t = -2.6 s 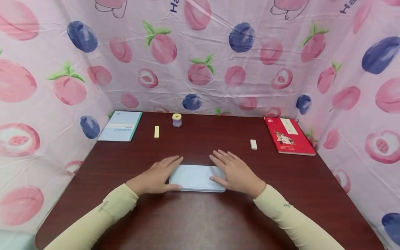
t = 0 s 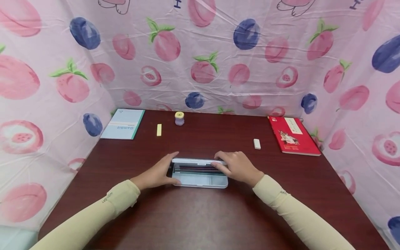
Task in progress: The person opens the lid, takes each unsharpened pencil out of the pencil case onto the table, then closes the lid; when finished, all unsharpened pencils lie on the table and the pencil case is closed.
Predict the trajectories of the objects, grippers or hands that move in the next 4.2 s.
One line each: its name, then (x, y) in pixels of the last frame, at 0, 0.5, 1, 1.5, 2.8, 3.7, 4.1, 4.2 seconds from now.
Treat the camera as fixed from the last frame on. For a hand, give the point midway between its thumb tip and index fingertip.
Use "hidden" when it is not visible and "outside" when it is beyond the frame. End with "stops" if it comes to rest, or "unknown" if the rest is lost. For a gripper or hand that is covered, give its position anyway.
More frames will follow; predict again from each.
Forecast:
light blue pencil case: (199, 172) (200, 163) stops
right hand: (218, 162) (224, 143) (219, 147) (218, 150) (225, 170) (224, 169) (226, 166) (226, 166)

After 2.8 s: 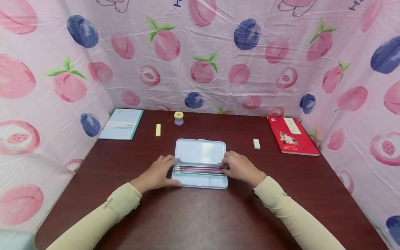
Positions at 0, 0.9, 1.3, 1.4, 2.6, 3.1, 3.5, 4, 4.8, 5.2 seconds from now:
red striped unsharpened pencil: hidden (200, 169) (203, 168) (204, 168) (214, 168) (221, 168) (228, 165) (239, 165) (250, 163) (253, 161)
right hand: (225, 170) (225, 169) (226, 166) (227, 166) (241, 169) (247, 169) (255, 167) (264, 167) (277, 167) (279, 166)

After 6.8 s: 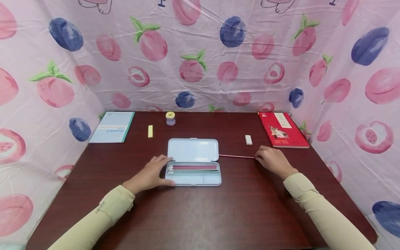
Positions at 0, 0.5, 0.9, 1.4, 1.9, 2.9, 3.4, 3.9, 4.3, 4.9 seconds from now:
pink striped unsharpened pencil: hidden hidden hidden hidden hidden (193, 167) (193, 166) (194, 163) (198, 163) (207, 163)
right hand: (260, 159) (249, 157) (230, 161) (220, 167) (219, 169) (217, 168) (217, 168) (218, 166) (221, 164) (230, 164)

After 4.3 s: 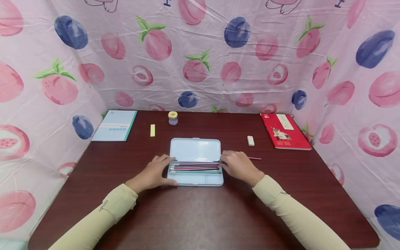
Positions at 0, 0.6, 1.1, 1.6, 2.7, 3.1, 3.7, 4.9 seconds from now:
pink striped unsharpened pencil: (200, 162) (209, 163) (214, 164) (218, 163) (229, 163) (237, 163) (244, 164) (243, 165)
right hand: (224, 165) (232, 165) (237, 165) (243, 166) (255, 166) (261, 167) (270, 168) (266, 168)

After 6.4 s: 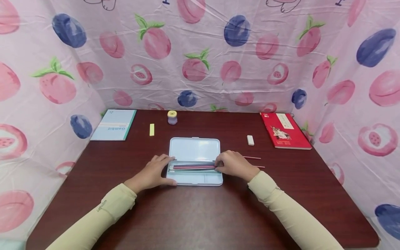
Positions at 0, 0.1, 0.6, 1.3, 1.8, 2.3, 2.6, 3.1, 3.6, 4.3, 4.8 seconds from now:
black unsharpened pencil: (195, 166) (195, 166) (194, 166) (194, 165) (197, 165) (204, 165) (207, 165) (212, 165) (216, 164) (224, 164) (229, 165)
right hand: (219, 169) (219, 169) (221, 168) (222, 168) (221, 166) (228, 167) (232, 167) (237, 168) (242, 168) (249, 169) (254, 170)

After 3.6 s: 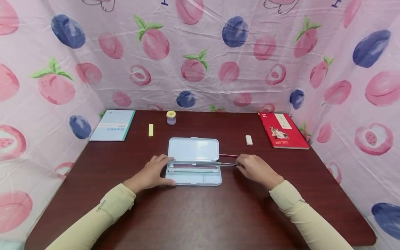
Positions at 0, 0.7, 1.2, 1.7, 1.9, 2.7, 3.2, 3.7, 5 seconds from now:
black unsharpened pencil: (215, 164) (222, 164) (228, 165) (233, 165) (235, 165) (242, 167) (243, 169) stops
right hand: (240, 168) (247, 169) (253, 169) (258, 170) (260, 171) (267, 172) (267, 174) (263, 170) (217, 168)

